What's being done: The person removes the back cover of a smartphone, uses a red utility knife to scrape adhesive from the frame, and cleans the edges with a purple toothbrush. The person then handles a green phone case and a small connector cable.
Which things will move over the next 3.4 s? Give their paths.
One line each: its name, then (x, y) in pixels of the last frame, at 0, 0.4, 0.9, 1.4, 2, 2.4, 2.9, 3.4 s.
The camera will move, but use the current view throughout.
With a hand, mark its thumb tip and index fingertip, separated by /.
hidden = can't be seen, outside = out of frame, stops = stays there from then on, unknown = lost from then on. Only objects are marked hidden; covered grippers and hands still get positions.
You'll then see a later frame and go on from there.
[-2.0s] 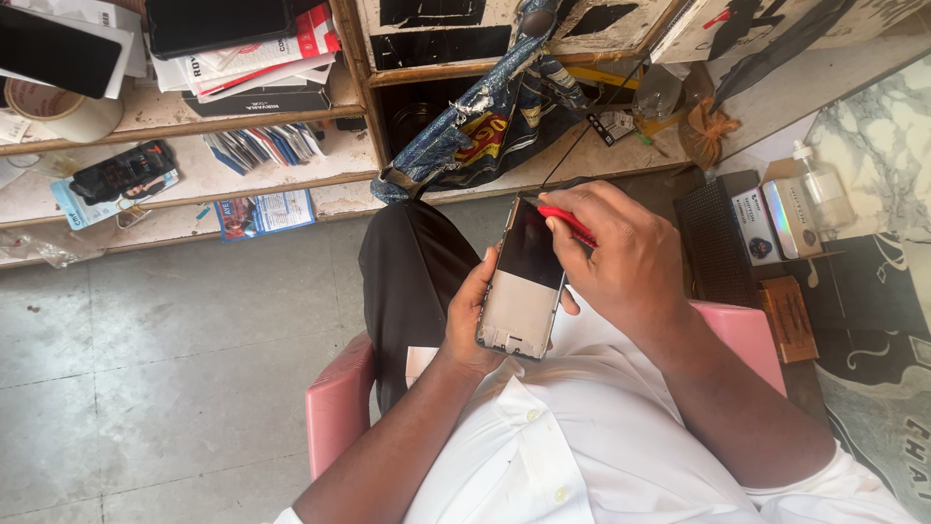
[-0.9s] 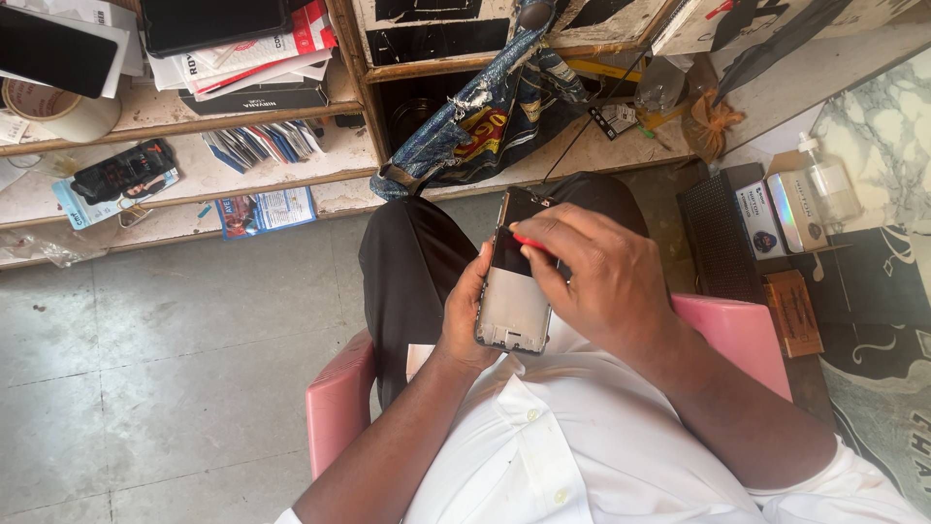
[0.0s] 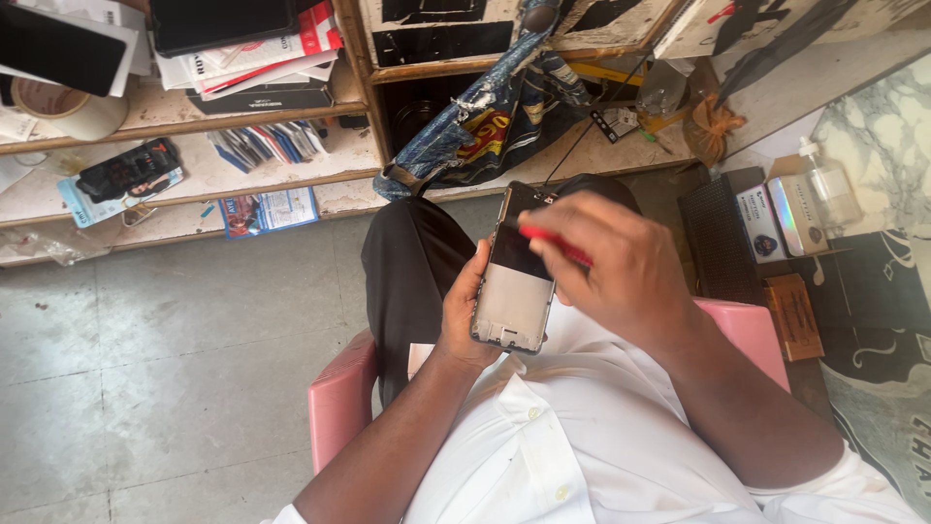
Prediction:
opened smartphone frame: (518, 268) (520, 272) (519, 271) (517, 271) (518, 266) (515, 265) (511, 263) (498, 256)
red utility knife: (556, 243) (554, 238) (551, 241) (549, 241) (517, 263) (513, 263) hidden hidden
left hand: (478, 241)/(529, 240) (480, 246)/(532, 246) (478, 245)/(523, 236) (477, 247)/(523, 237) (471, 247)/(514, 241) (468, 245)/(510, 236) (463, 246)/(506, 248) (452, 235)/(504, 230)
right hand: (536, 247)/(530, 224) (537, 238)/(534, 214) (537, 238)/(529, 214) (534, 240)/(527, 216) (516, 269)/(511, 248) (516, 271)/(511, 251) (509, 287)/(502, 267) (497, 341)/(478, 315)

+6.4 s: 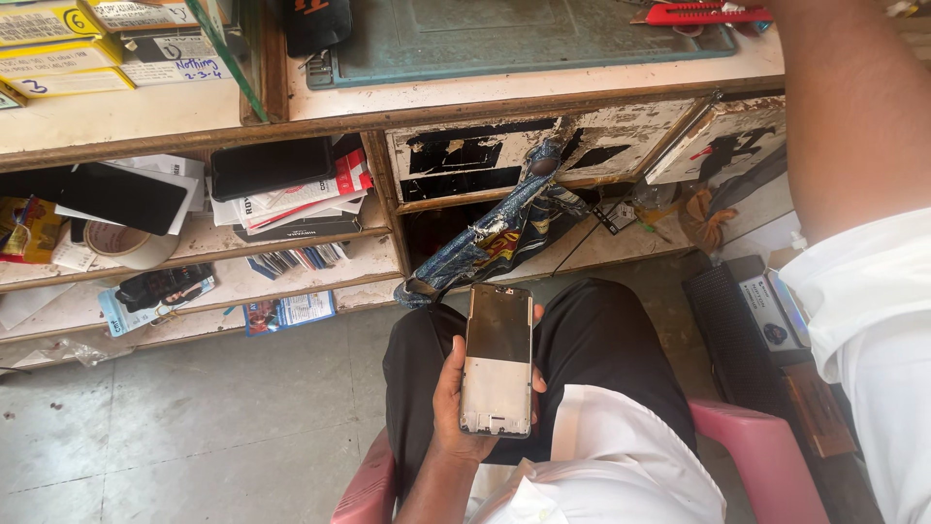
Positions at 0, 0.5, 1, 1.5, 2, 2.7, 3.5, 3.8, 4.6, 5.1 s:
opened smartphone frame: (498, 360) (494, 351) (499, 359) (503, 360) (495, 352) (482, 345) (469, 336) (469, 335) (477, 339) (500, 354)
purple toothbrush: hidden hidden hidden (604, 276) (599, 324) (574, 375) (541, 398) (554, 399) (536, 384) (530, 380)
left hand: (452, 336)/(530, 318) (447, 331)/(524, 317) (460, 336)/(527, 314) (468, 337)/(536, 319) (455, 332)/(525, 320) (441, 322)/(490, 279) (422, 321)/(472, 278) (425, 320)/(472, 276) (427, 323)/(487, 286) (430, 325)/(512, 312)

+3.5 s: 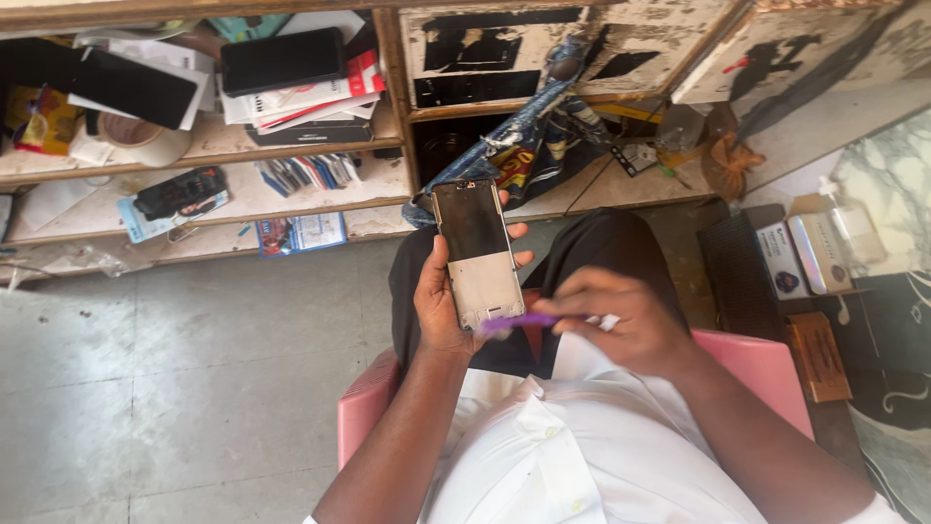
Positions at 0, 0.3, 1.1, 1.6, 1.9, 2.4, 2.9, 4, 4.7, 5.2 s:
opened smartphone frame: (479, 255) (479, 253) (487, 259) (508, 277) (516, 283) (520, 288) (524, 291) (515, 297) (515, 296) (508, 293)
purple toothbrush: (547, 319) (559, 321) (543, 303) (537, 298) (552, 293) (575, 236) (606, 213) (620, 232) (605, 242) (649, 231)
left hand: (433, 236)/(485, 198) (436, 235)/(485, 195) (437, 240)/(499, 208) (441, 244)/(523, 237) (445, 245)/(540, 240) (446, 248)/(552, 249) (479, 254)/(556, 252) (475, 257)/(537, 245) (480, 261)/(538, 221) (467, 256)/(530, 220)
right hand: (556, 333)/(537, 307) (576, 334)/(556, 312) (553, 331)/(533, 309) (561, 295)/(548, 278) (571, 288)/(556, 267) (578, 258)/(570, 229) (615, 233)/(615, 203) (621, 250)/(622, 221) (615, 258)/(616, 228) (655, 244)/(658, 217)

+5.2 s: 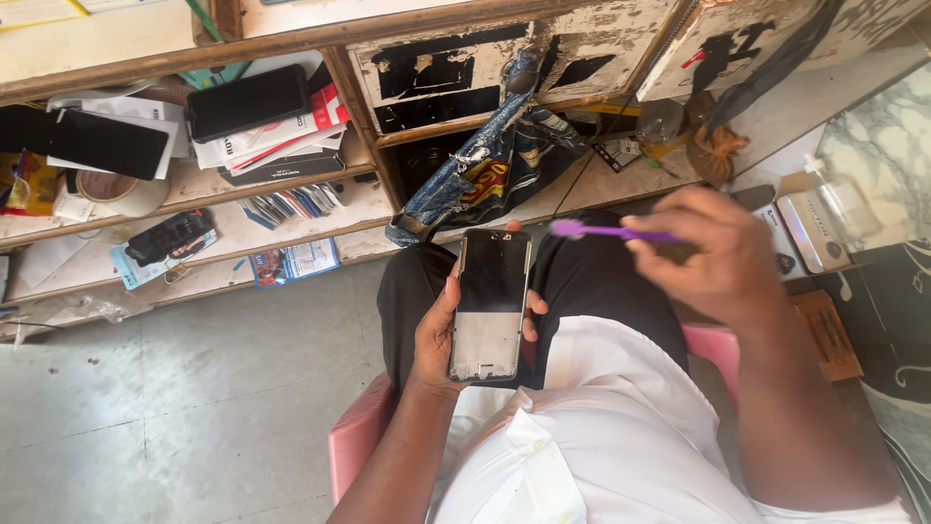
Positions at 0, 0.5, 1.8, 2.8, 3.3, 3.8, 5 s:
opened smartphone frame: (489, 307) (485, 303) (449, 275) (455, 279) (450, 260) (468, 76) outside
purple toothbrush: (621, 233) (566, 305) (534, 357) outside outside stops
left hand: (444, 275)/(505, 233) (439, 274)/(485, 235) (400, 258)/(460, 225) (433, 252)/(439, 225) (435, 250)/(418, 219) (471, 88)/(417, 31) outside
right hand: (630, 244)/(630, 218) (582, 307)/(565, 283) (549, 354)/(533, 337) outside (469, 309)/(463, 253) (491, 156)/(486, 70) outside

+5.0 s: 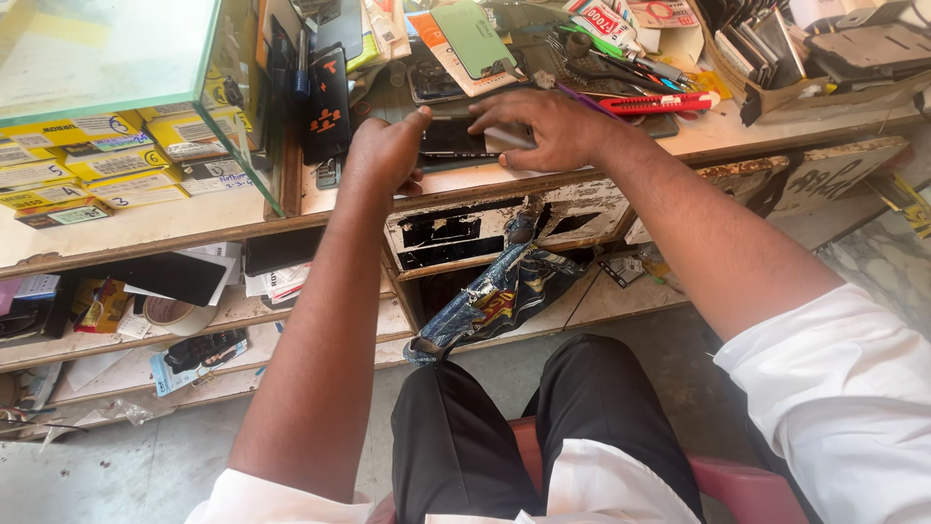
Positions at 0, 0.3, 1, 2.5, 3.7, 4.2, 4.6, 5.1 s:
green phone screen with flex cable: (473, 39) (473, 39) (471, 35) (500, 354) (479, 348) (478, 348) (489, 354) (489, 357)
left hand: (432, 100)/(418, 144) (459, 168)/(422, 153) (532, 400)/(528, 381) (537, 376)/(539, 367) (526, 356)/(535, 361) (525, 356)/(536, 354) (535, 365)/(541, 370) (534, 366)/(542, 372)
right hand: (478, 169)/(439, 127) (509, 125)/(482, 107) (473, 31)/(505, 13) (551, 362)/(546, 342) (561, 378)/(564, 366) (563, 376)/(563, 364) (564, 391)/(579, 371) (560, 399)/(569, 387)

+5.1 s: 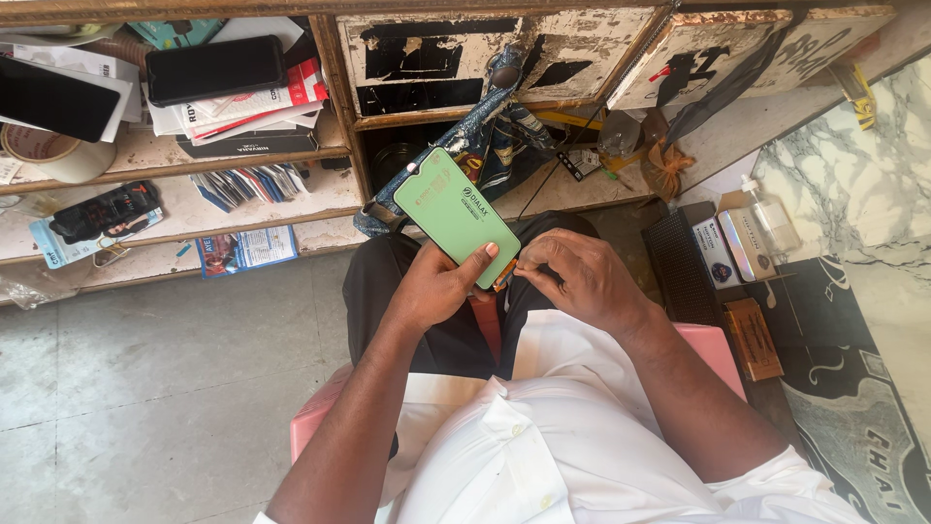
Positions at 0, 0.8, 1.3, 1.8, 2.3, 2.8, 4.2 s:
green phone screen with flex cable: (457, 217) (460, 221) (452, 215) (438, 210) (432, 213) (445, 217) (462, 221)
small blue film tab: hidden hidden (512, 271) (577, 232) hidden hidden hidden
left hand: (495, 243)/(499, 252) (499, 250)/(501, 260) (490, 241)/(492, 250) (480, 233)/(485, 235) (474, 235)/(483, 238) (484, 240)/(490, 247) (488, 251)/(496, 255)
right hand: (519, 276)/(531, 262) (524, 278)/(533, 261) (523, 282)/(532, 270) (584, 225)/(574, 215) (549, 245)/(551, 235) (520, 276)/(506, 263) (513, 286)/(505, 286)

